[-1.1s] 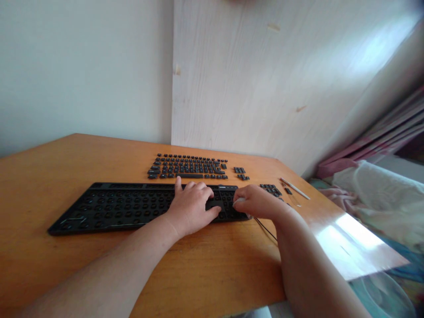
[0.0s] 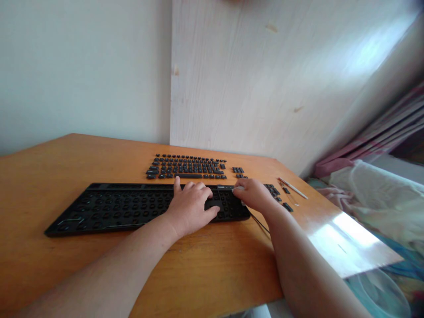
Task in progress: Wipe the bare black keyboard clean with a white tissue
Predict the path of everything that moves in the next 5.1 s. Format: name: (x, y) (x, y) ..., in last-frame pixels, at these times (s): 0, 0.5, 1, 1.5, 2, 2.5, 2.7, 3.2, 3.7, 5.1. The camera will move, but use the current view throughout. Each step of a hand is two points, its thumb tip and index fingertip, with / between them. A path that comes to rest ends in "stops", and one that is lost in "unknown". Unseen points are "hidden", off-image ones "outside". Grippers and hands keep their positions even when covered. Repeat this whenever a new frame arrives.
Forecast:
crumpled soiled white tissue: (240, 198) (241, 199) (245, 205) (241, 196) (220, 188) (199, 171) (205, 173) (213, 188) stops
left hand: (218, 208)/(211, 201) (218, 208)/(211, 200) (218, 208)/(211, 200) (216, 203)/(213, 200) (221, 185)/(230, 180) (203, 173)/(212, 171) (209, 171)/(211, 177) (224, 188)/(225, 186) stops
right hand: (237, 191)/(237, 194) (243, 203)/(241, 205) (247, 212)/(245, 214) (234, 185)/(235, 189) (222, 176)/(220, 184) (201, 194)/(199, 171) (214, 182)/(208, 170) (224, 171)/(224, 191) (223, 173)/(225, 191) (221, 177)/(225, 192)

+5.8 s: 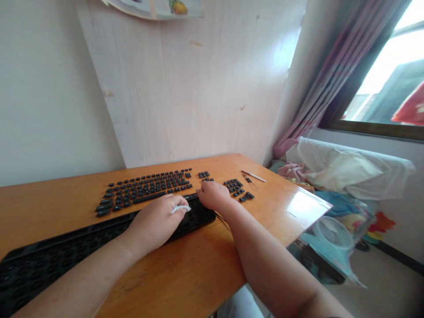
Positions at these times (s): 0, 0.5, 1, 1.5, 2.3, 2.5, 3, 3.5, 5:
crumpled soiled white tissue: (181, 209) (188, 209) (181, 204) (180, 198) (159, 200) (145, 199) (131, 192) (123, 198) (182, 215)
left hand: (187, 209)/(188, 212) (190, 210)/(189, 215) (183, 206)/(185, 208) (183, 200)/(183, 201) (166, 200)/(167, 204) (152, 200)/(154, 204) (138, 190)/(145, 192) (100, 178)/(154, 186) (118, 279)/(140, 231)
right hand: (198, 190)/(201, 193) (198, 195)/(201, 194) (198, 197)/(200, 195) (198, 197)/(200, 195) (199, 196)/(201, 197) (200, 196)/(203, 199) (169, 187)/(172, 189) unknown

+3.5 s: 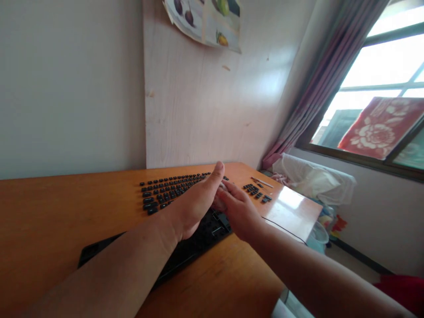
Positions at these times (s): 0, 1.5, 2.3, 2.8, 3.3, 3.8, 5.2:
crumpled soiled white tissue: (222, 188) (231, 211) (233, 209) (233, 196) (231, 197) stops
clean white tissue: hidden hidden (129, 198) (129, 198) (129, 198) (129, 198) (121, 191)
left hand: (223, 168)/(236, 180) (216, 260)/(197, 226) (208, 248)/(196, 219) (209, 249)/(196, 219) (208, 248)/(197, 213) (209, 249)/(196, 209) (122, 190)/(108, 194)

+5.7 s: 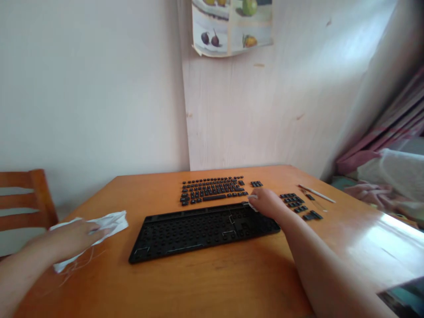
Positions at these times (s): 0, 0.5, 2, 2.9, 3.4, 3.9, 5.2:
crumpled soiled white tissue: (253, 202) (244, 210) (243, 217) (219, 236) (223, 223) (224, 225) (240, 206)
clean white tissue: (93, 233) (79, 239) stops
right hand: (251, 198)/(253, 203) (241, 207)/(241, 210) (240, 215)/(241, 218) (213, 231)/(215, 226) (216, 234)/(216, 217) (218, 223)/(217, 224) (236, 201)/(236, 203)

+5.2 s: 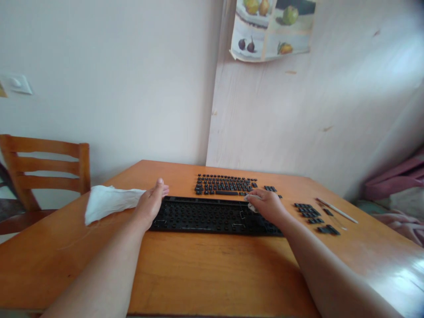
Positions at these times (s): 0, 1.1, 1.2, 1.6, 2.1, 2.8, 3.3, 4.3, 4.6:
crumpled soiled white tissue: (252, 203) (234, 204) (229, 204) (212, 202) (188, 202) (173, 204) (198, 205) (242, 206) (255, 207)
left hand: (161, 181)/(169, 188) (152, 179)/(169, 189) stops
right hand: (249, 198)/(248, 201) (232, 200)/(232, 203) (228, 200)/(228, 202) (212, 199)/(213, 202) (189, 198)/(190, 200) (171, 200)/(174, 201) (196, 201)/(197, 203) (239, 204)/(239, 206) (251, 204)/(250, 205)

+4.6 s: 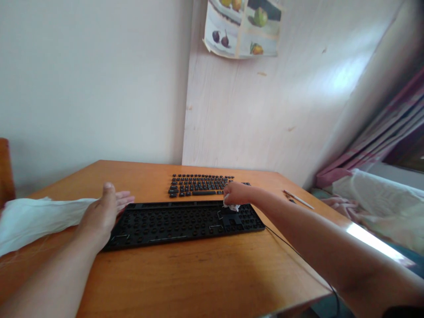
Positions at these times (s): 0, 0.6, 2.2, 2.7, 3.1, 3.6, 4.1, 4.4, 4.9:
crumpled soiled white tissue: (233, 206) (253, 204) hidden (342, 228) stops
clean white tissue: (38, 220) (38, 220) (38, 220) (38, 220) (77, 216) (57, 218) (136, 210) (163, 233) (179, 239)
right hand: (229, 203)/(228, 204) (251, 202)/(250, 204) unknown

